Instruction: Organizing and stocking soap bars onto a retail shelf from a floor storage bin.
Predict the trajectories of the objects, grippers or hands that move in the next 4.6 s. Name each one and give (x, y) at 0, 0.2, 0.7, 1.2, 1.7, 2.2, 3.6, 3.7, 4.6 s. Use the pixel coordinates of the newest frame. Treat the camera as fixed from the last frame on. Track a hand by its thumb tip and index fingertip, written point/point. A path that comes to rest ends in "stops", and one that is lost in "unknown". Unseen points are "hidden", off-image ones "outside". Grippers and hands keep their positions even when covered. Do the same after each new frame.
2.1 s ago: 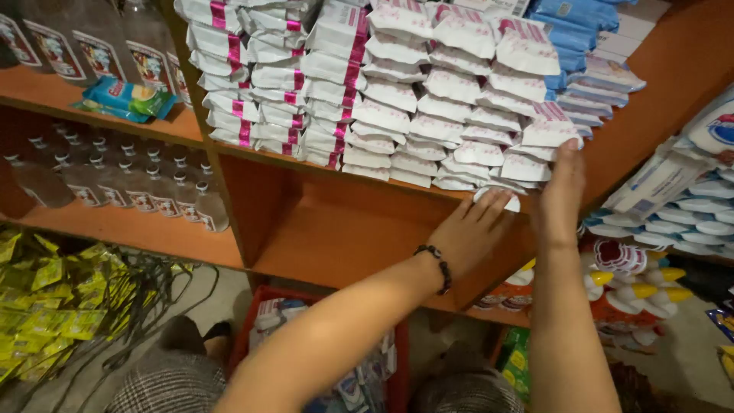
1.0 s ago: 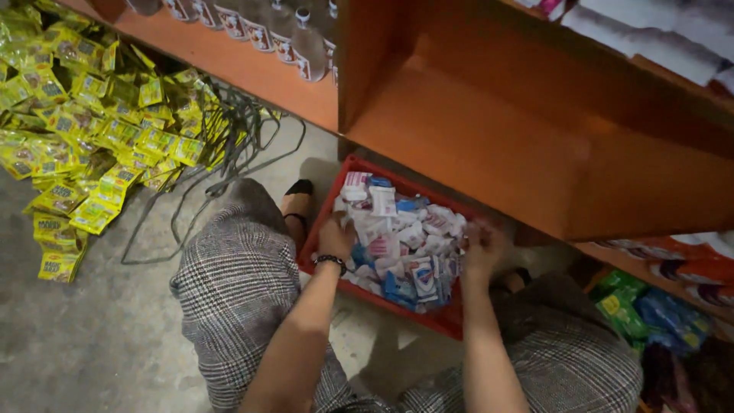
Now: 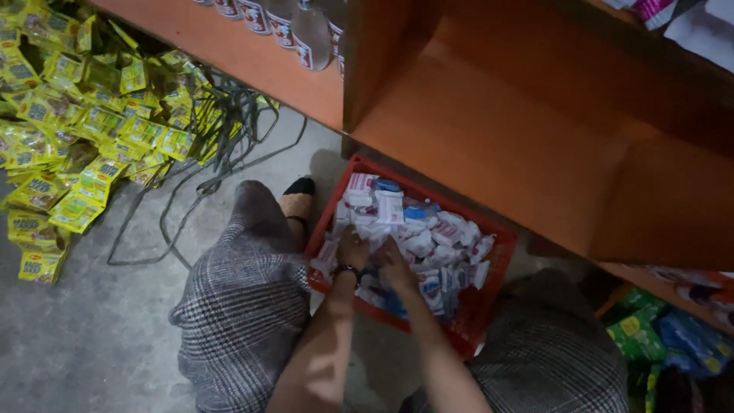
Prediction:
white and pink wrapped soap bar: (374, 243) (373, 245) (397, 227) (479, 264) (469, 330) (576, 307) outside outside outside
left hand: (367, 240)/(353, 226) (372, 241)/(362, 235) (410, 265)/(413, 258) (471, 308)/(462, 257) (454, 336)/(462, 309) (562, 357)/(554, 305) outside outside outside
right hand: (379, 254)/(390, 236) (383, 249)/(389, 238) (416, 232)/(408, 237) (503, 281)/(490, 252) (514, 338)/(510, 342) (555, 363)/(611, 339) outside outside outside

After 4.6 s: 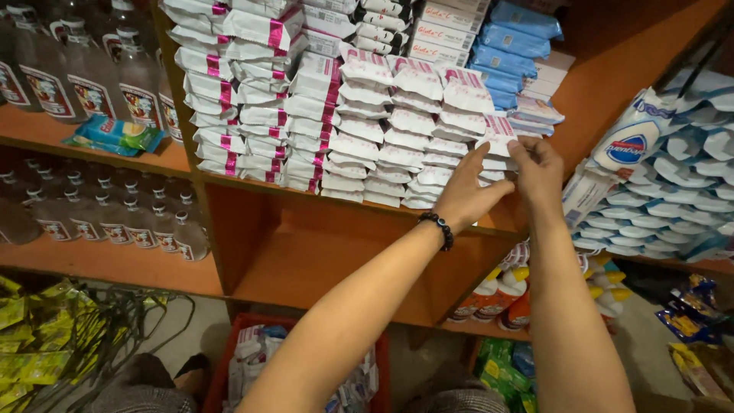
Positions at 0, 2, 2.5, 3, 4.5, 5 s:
white and pink wrapped soap bar: (499, 134) (492, 157) stops
white and pink wrapped soap bar: (276, 346) (276, 346) (276, 346) (276, 346) (294, 354) (294, 358)
right hand: (515, 143)/(512, 142) (394, 314)/(395, 307) (384, 325)/(386, 318) (329, 370)/(329, 361) (298, 368)/(301, 357) (296, 353)/(299, 367)

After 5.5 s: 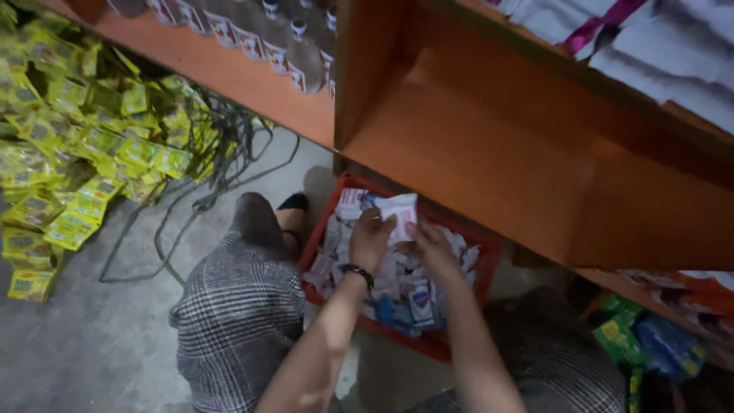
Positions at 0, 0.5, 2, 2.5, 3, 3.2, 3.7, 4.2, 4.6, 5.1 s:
white and pink wrapped soap bar: (397, 216) (452, 229) (474, 256) (494, 236) (721, 250) outside outside outside outside outside
left hand: (392, 219)/(382, 214) (442, 222)/(444, 201) (450, 261)/(462, 231) (461, 246)/(461, 232) (665, 280)/(667, 263) outside outside outside outside outside
right hand: (409, 228)/(404, 223) (451, 259)/(450, 230) (501, 236)/(499, 240) (515, 248)/(541, 222) (667, 288)/(705, 277) outside outside outside outside outside

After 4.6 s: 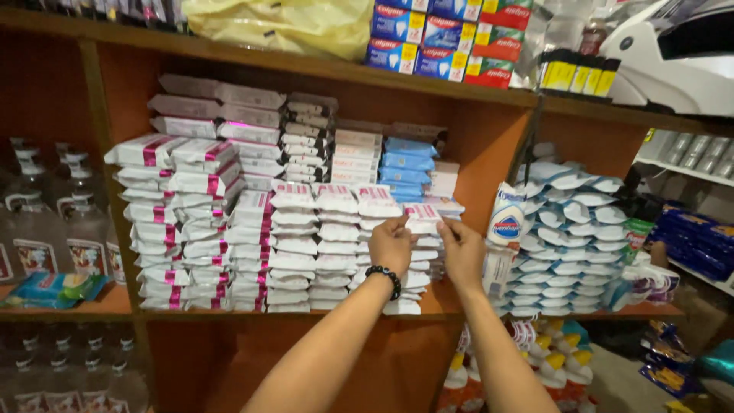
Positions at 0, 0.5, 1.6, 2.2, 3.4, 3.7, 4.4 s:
white and pink wrapped soap bar: (422, 217) (419, 218) (418, 266) stops
left hand: (407, 230)/(408, 218) (407, 233)/(401, 218) outside outside outside outside outside
right hand: (441, 224)/(443, 220) (435, 222)/(439, 219) outside outside outside outside outside

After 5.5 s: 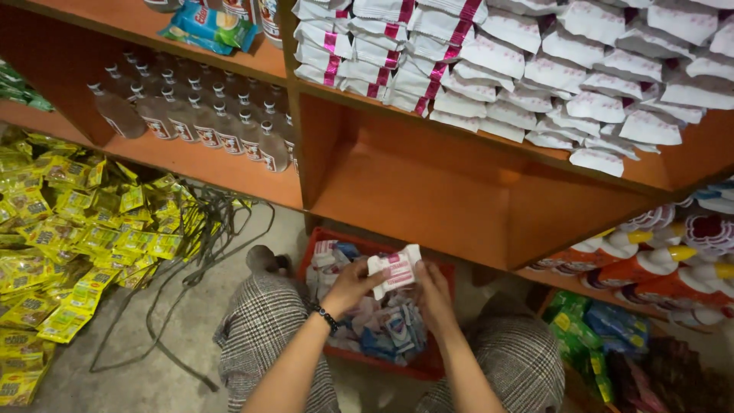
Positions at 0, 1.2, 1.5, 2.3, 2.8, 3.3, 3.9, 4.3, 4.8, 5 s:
white and pink wrapped soap bar: (395, 271) (395, 279) (394, 280) (395, 280) (395, 280) (395, 280) (396, 280) (395, 277) (402, 266) (411, 263)
left hand: (387, 275)/(384, 266) (382, 262)/(382, 274) (382, 262)/(383, 270) (383, 263)/(383, 266) (382, 262)/(383, 267) (382, 264)/(382, 272) (381, 263)/(382, 276) (377, 261)/(380, 265) (383, 270)/(382, 264) (393, 275)/(390, 270)
right hand: (418, 265)/(409, 262) (417, 267)/(403, 275) (418, 267)/(404, 275) (418, 268)/(404, 275) (418, 267)/(405, 275) (418, 268)/(404, 275) (419, 267)/(407, 273) (418, 271)/(412, 267) (403, 289)/(423, 261) (418, 286)/(427, 266)

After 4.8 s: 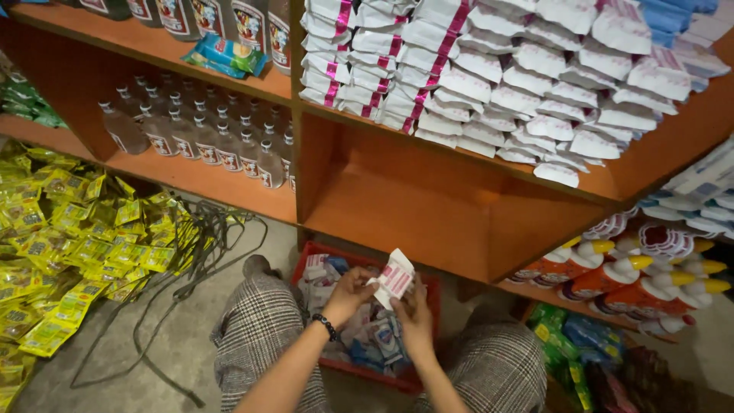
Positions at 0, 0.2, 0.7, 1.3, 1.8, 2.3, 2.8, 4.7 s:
white and pink wrapped soap bar: (393, 279) (402, 275) (504, 237) (717, 88) (675, 40) (676, 28) (682, 25) hidden
left hand: (375, 283)/(375, 277) (385, 287)/(382, 283) (480, 251)/(474, 246) (658, 112)/(681, 87) (627, 49)/(644, 28) (629, 36)/(643, 29) (648, 41)/(658, 22) unknown
right hand: (394, 300)/(413, 274) (408, 297)/(417, 279) (511, 269)/(512, 266) (724, 135)/(730, 127) (718, 55)/(718, 45) (708, 52)/(704, 40) (704, 60)/(713, 33) unknown

